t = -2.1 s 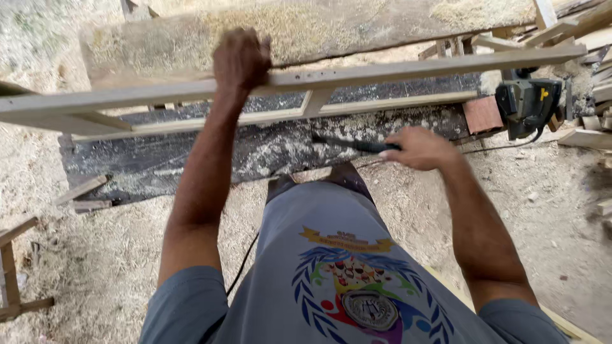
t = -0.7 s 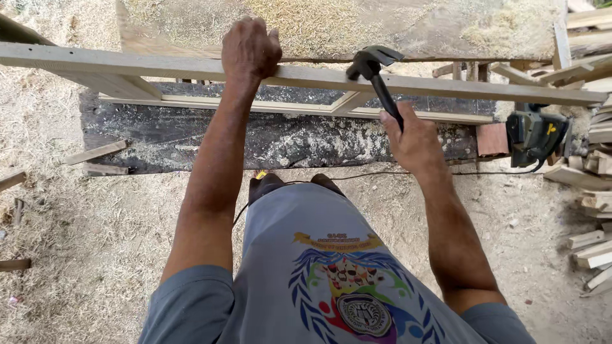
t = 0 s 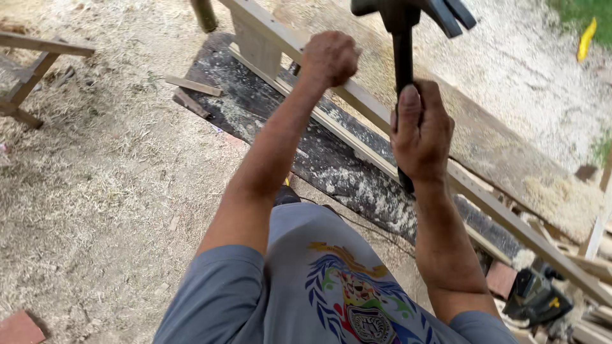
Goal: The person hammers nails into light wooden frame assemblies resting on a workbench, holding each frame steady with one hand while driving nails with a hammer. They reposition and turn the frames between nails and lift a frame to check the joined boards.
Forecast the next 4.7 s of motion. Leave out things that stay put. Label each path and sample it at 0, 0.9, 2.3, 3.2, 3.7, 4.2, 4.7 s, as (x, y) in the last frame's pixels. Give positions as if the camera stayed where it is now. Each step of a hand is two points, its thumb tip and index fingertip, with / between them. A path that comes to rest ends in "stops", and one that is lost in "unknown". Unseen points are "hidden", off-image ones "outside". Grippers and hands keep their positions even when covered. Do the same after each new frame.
black claw hammer: (404, 62) (307, 10) (373, 178) (358, 179) (358, 186) stops
long light wooden frame: (382, 143) (382, 138) (432, 181) (429, 185) (429, 183) (421, 189) (431, 242)
left hand: (364, 48)/(344, 58) (349, 25)/(350, 41) (415, 99)/(392, 108) (402, 113)/(385, 121) (405, 109)/(388, 115) (332, 117)/(319, 115) (343, 159)/(339, 168)
right hand: (407, 95)/(398, 101) (323, 38)/(323, 35) (378, 201)/(387, 191) (363, 194)/(371, 182) (433, 181)/(456, 169) (446, 179)/(458, 170) (467, 221)/(487, 200)

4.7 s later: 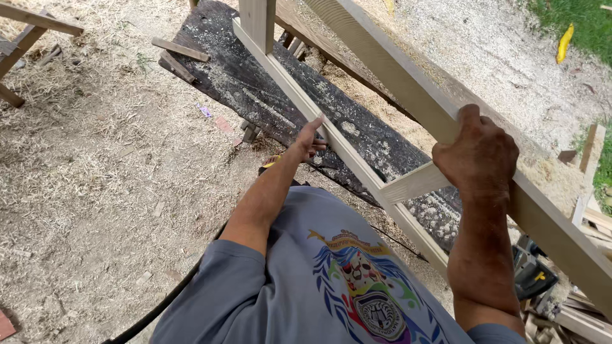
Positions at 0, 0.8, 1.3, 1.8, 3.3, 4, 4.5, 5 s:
long light wooden frame: (411, 183) (412, 264) (445, 249) (435, 276) outside outside outside outside
left hand: (326, 110)/(323, 126) (362, 177)/(358, 179) (424, 239)/(421, 226) (421, 254)/(403, 239) outside outside outside outside/(335, 332)
right hand: (444, 147)/(463, 123) (457, 260)/(485, 250) (462, 263)/(478, 255) (441, 299)/(459, 301) outside outside outside outside

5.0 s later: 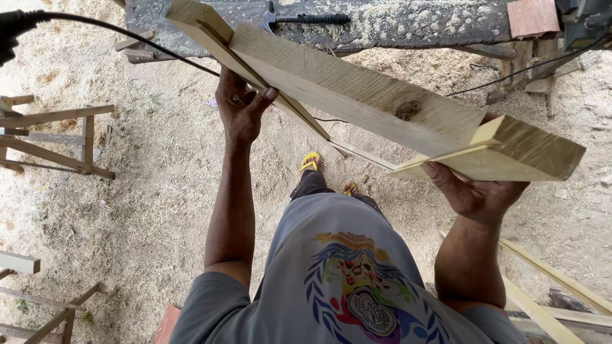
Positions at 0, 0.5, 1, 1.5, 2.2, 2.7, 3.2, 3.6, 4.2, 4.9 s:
long light wooden frame: (363, 134) (357, 141) (362, 142) (373, 139) (378, 141) (457, 158) (485, 148) (464, 130) (424, 99) (418, 97)
left hand: (277, 89)/(251, 53) (269, 98)/(244, 61) (282, 99)/(259, 61) (295, 99)/(277, 64) (298, 103)/(274, 54) (351, 155)/(336, 126) (372, 132)/(349, 87) (358, 122)/(334, 77) (341, 87)/(326, 59) (353, 108)/(323, 85)
right hand: (438, 167)/(500, 131) (423, 181)/(484, 148) (442, 180)/(521, 154) (465, 175)/(546, 143) (484, 176)/(573, 153) (578, 185)/outside (587, 179)/outside (577, 163)/(608, 144) (530, 116)/(589, 88) (505, 118)/(581, 96)

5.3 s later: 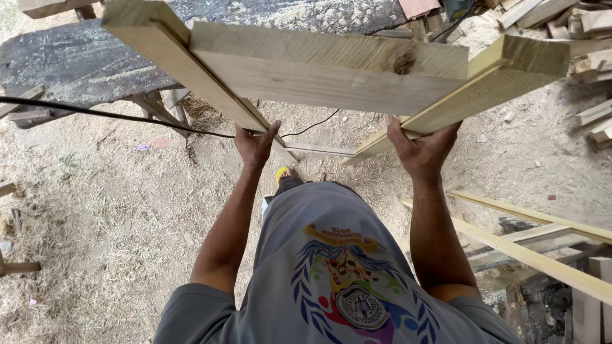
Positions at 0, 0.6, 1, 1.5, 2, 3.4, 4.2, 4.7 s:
long light wooden frame: (330, 110) (402, 82) (442, 53) (389, 24) (344, 10) (328, 16) (396, 89) (412, 61)
left hand: (279, 121)/(256, 114) (336, 84)/(310, 75) (357, 84)/(332, 81) (320, 75)/(296, 84) (291, 59)/(270, 65) (334, 88)/(317, 75) (332, 107)/(324, 100) outside
right hand: (395, 121)/(448, 95) (526, 90)/(609, 70) (529, 49)/(584, 16) outside outside (375, 0)/outside (453, 16)/(445, 23) outside

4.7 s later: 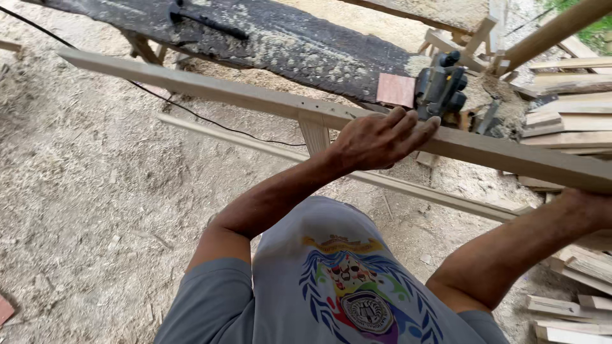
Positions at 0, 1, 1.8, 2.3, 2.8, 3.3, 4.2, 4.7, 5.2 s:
black claw hammer: (206, 22) (206, 22) (206, 22) (206, 22) (206, 22) (182, 19) (363, 23) (351, 26) (360, 22)
long light wooden frame: (318, 136) (376, 114) outside outside outside outside outside outside outside
left hand: (409, 134)/(431, 119) (495, 132)/(513, 121) outside outside outside outside outside outside outside

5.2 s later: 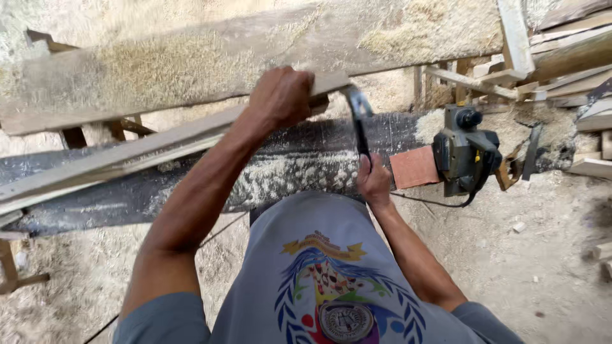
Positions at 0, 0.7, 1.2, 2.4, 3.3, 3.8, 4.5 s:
black claw hammer: (360, 129) (371, 125) (361, 143) (365, 147) (368, 143) stops
long light wooden frame: (115, 164) (115, 184) (120, 200) (114, 206) (134, 193) (200, 189) (234, 206)
left hand: (319, 100)/(301, 99) (311, 120)/(306, 125) (318, 194)/(320, 183) (326, 210)/(325, 195) (331, 183)/(330, 182) (255, 195)/(219, 201) (265, 226)/(220, 217)
right hand: (360, 154)/(363, 156) (373, 155)/(374, 162) (365, 163)/(377, 164) (358, 168)/(372, 159) (321, 171)/(321, 154) (319, 185)/(319, 173) (334, 192)/(331, 178)

